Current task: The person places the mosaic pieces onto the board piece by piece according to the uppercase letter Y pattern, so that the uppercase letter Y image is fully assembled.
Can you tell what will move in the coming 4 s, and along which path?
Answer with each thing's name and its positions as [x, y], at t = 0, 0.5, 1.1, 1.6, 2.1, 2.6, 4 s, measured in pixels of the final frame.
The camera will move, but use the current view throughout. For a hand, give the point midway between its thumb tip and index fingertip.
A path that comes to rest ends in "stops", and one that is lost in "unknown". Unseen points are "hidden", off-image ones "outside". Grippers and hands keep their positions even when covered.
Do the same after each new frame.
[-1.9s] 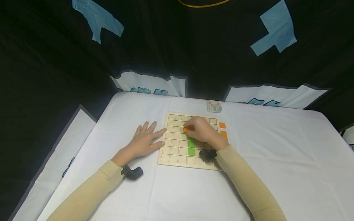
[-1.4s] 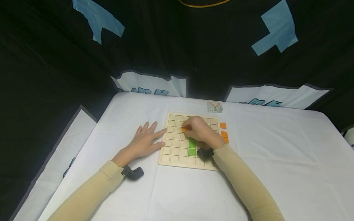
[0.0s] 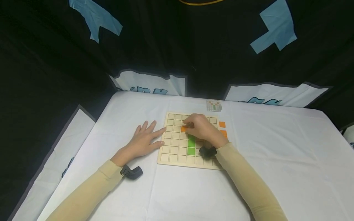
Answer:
orange square mosaic tile: [222, 124] [222, 124] [222, 124] [222, 124] [222, 125] [222, 125] [189, 121]
right hand: [181, 126] [191, 121] [213, 120] [216, 121] [216, 124] [216, 123] [185, 122]

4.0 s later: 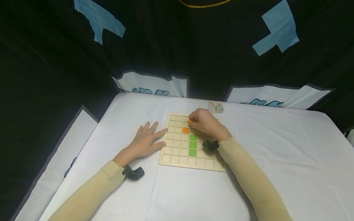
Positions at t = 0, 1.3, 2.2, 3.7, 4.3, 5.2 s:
orange square mosaic tile: [191, 122] [179, 123] stops
right hand: [187, 123] [173, 123] [174, 125] [207, 123] [219, 130] [219, 132]

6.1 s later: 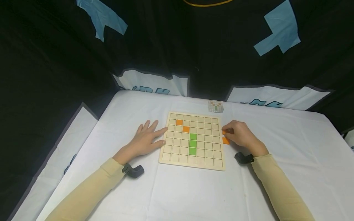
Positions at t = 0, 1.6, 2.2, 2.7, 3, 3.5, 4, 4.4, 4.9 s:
orange square mosaic tile: [224, 132] [203, 129] stops
right hand: [219, 132] [197, 128] [194, 130] [195, 131] [195, 130] [203, 128] [215, 131] [220, 137] [219, 139]

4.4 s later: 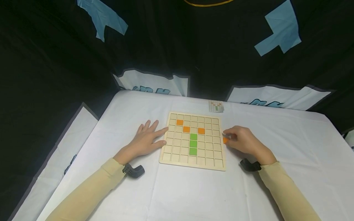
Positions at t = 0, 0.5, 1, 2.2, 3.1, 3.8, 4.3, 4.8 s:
orange square mosaic tile: [226, 141] [226, 140] [225, 140] [221, 135] [208, 126] stops
right hand: [220, 137] [220, 139] [219, 139] [215, 135] [203, 125] stops

